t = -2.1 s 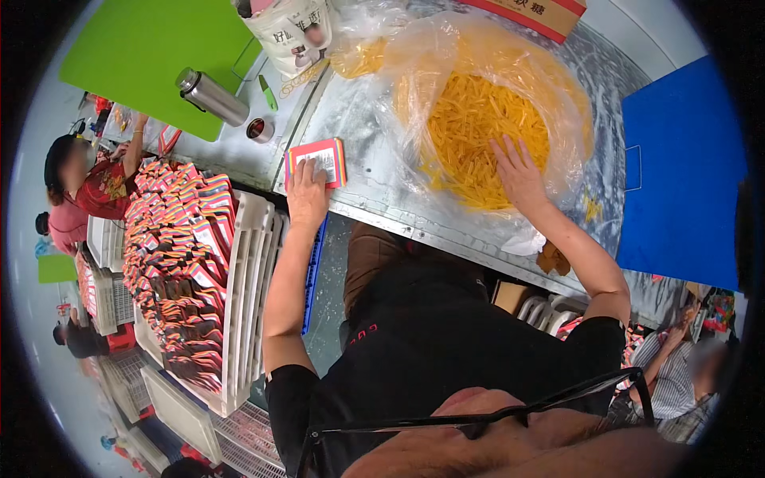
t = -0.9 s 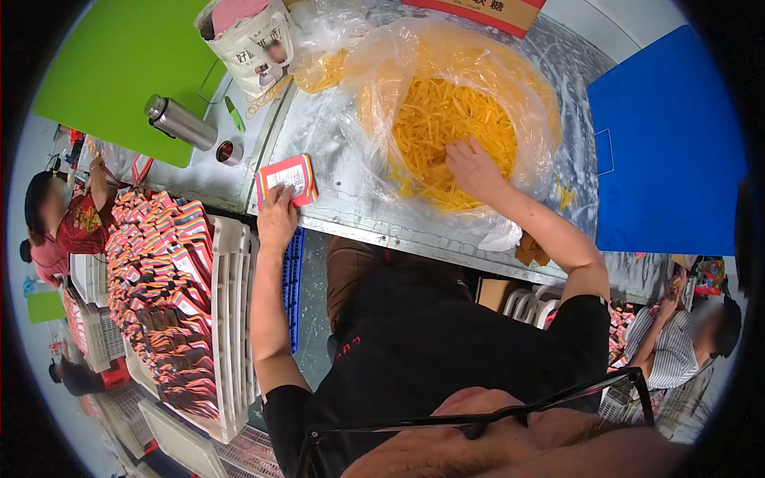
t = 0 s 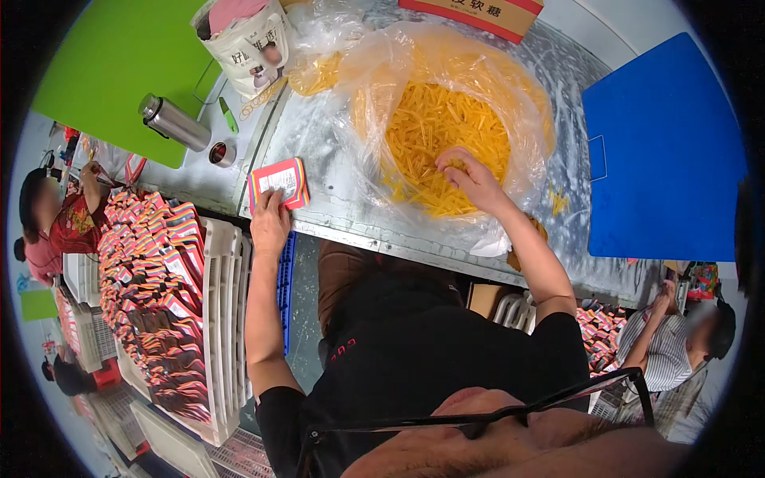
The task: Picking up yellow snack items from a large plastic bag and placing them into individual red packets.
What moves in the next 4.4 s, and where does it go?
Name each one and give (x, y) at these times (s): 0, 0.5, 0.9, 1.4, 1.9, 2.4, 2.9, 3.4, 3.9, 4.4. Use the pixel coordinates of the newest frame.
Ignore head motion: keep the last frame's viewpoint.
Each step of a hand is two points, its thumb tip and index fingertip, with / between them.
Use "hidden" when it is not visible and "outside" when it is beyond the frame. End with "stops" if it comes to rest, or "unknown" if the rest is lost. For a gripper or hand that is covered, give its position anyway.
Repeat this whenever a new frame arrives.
red packet with white label: (277, 184) (277, 182) (278, 185) (300, 201) (403, 241) (424, 244) (418, 235) (380, 198) (383, 201) (401, 198)
bunch of yellow snack sticks: (454, 167) (455, 184) (457, 187) (461, 186) (452, 197) (440, 204) (443, 207) (451, 196) (422, 201) hidden
left hand: (282, 206)/(278, 192) (280, 204)/(276, 198) (276, 200)/(273, 203) (294, 221)/(290, 217) (388, 268)/(390, 256) (411, 269)/(409, 263) (410, 256)/(405, 251) (374, 229)/(372, 224) (388, 232)/(385, 228) (401, 226)/(393, 223)
right hand: (447, 170)/(440, 167) (448, 191)/(437, 188) (450, 193)/(438, 188) (455, 194)/(443, 187) (445, 205)/(431, 197) (437, 212)/(423, 205) (432, 217)/(422, 207) (456, 203)/(454, 191) (437, 204)/(433, 197) (430, 201)/(427, 193)

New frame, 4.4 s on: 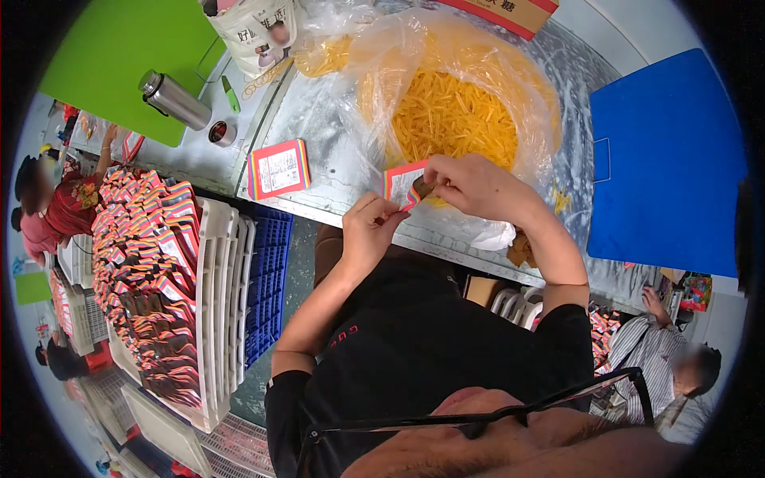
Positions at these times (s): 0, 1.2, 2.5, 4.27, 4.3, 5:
red packet with white label: (406, 185) (399, 175) (401, 181) (372, 204) (366, 206) (169, 389)
left hand: (403, 215)/(396, 211) (384, 207)/(377, 207) (394, 209)/(390, 204) (354, 229)/(350, 210) (350, 229)/(349, 214) (172, 394)/(167, 394)
right hand: (436, 190)/(434, 182) (452, 164)/(469, 147) (418, 188)/(406, 174) (391, 198)/(383, 198) (385, 201)/(377, 202) (363, 180)/(359, 180)

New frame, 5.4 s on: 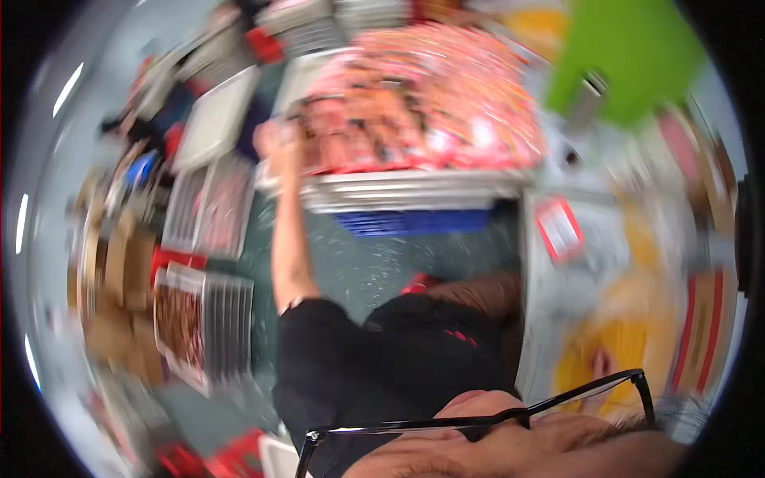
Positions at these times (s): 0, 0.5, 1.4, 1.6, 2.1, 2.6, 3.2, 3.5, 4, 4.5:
left hand: (292, 134)/(281, 122) (544, 252)/(558, 241) (565, 251)/(563, 245) (568, 253)/(565, 249) (556, 252)/(559, 241) (549, 236)/(555, 233) (553, 233)/(554, 230) (553, 241)/(556, 235) (551, 234)/(556, 230) (553, 233)/(555, 229)
right hand: (598, 355)/(597, 352) (571, 398)/(581, 383) (622, 295)/(639, 284) (626, 320)/(644, 314) (595, 384)/(606, 386) (602, 377)/(600, 377) (607, 377)/(603, 372) (601, 376)/(597, 372) (600, 372)/(597, 365) (589, 367)/(592, 361)

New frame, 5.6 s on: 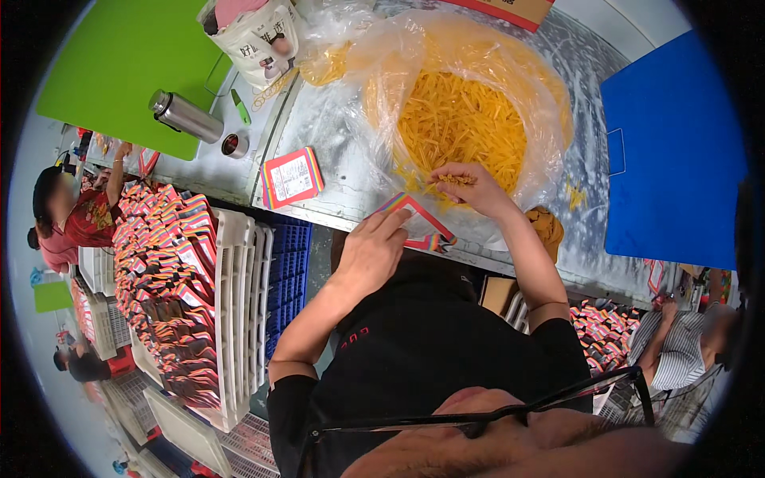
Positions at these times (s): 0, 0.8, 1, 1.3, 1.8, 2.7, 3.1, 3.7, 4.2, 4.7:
red packet with white label: (415, 225) (438, 223) (436, 225) (433, 223) (434, 225) (415, 213) (383, 190) (391, 191) (391, 191) (407, 189)
bunch of yellow snack sticks: (453, 180) (450, 191) (450, 191) (451, 190) (454, 190) (478, 181) (467, 191) (442, 195) hidden hidden
left hand: (397, 248)/(402, 236) (428, 242)/(427, 230) (425, 245)/(425, 231) (421, 241)/(418, 234) (421, 244)/(420, 239) (401, 236)/(402, 230) (380, 217)/(378, 213) (390, 218)/(390, 217) (406, 217)/(400, 217) (406, 214)/(394, 211)
right hand: (437, 187)/(429, 182) (445, 199)/(430, 190) (442, 203)/(429, 190) (438, 200)/(434, 200) (444, 194)/(435, 191) (464, 187)/(458, 179) (460, 197)/(456, 186) (454, 196)/(451, 185) (443, 193)/(442, 187) (456, 180)/(438, 156)

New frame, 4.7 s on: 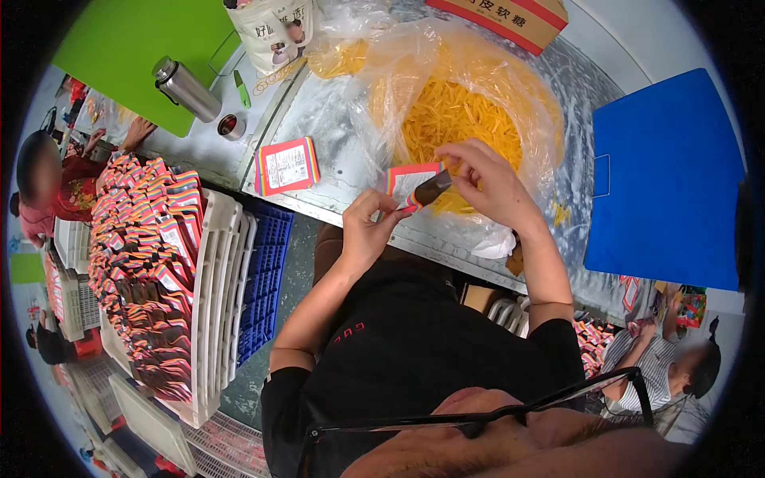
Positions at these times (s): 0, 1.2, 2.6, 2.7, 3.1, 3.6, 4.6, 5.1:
red packet with white label: (415, 186) (214, 263) hidden hidden hidden hidden hidden hidden
bunch of yellow snack sticks: hidden hidden hidden hidden hidden (489, 130) (479, 145) (467, 164)
left hand: (403, 213)/(393, 209) (207, 292)/(199, 268) (304, 189)/(299, 174) (303, 186)/(299, 173) (300, 186)/(298, 176) (292, 179)/(293, 170) (291, 181)/(292, 171) unknown
right hand: (459, 185)/(446, 159) (373, 197)/(369, 195) (439, 161)/(428, 145) (438, 154)/(430, 138) (460, 153)/(460, 135) (482, 132)/(477, 127) (468, 145)/(464, 143) (454, 167)/(445, 158)

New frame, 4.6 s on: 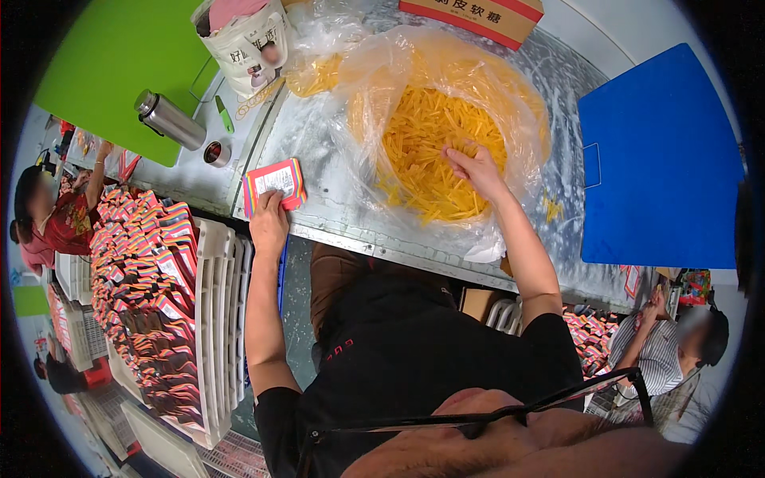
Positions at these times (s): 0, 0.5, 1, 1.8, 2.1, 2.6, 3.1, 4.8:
red packet with white label: (274, 185) (274, 185) (274, 185) (274, 185) (285, 191) (415, 232) (403, 226) (440, 252)
bunch of yellow snack sticks: (460, 149) (449, 171) (448, 178) (451, 190) (451, 189) (438, 197) (436, 200) (427, 204)
right hand: (449, 151)/(444, 150) (436, 175)/(427, 167) (433, 185)/(425, 181) (434, 196)/(425, 193) (433, 196)/(425, 193) (426, 206)/(417, 197) (423, 210)/(414, 202) (420, 213)/(406, 202)

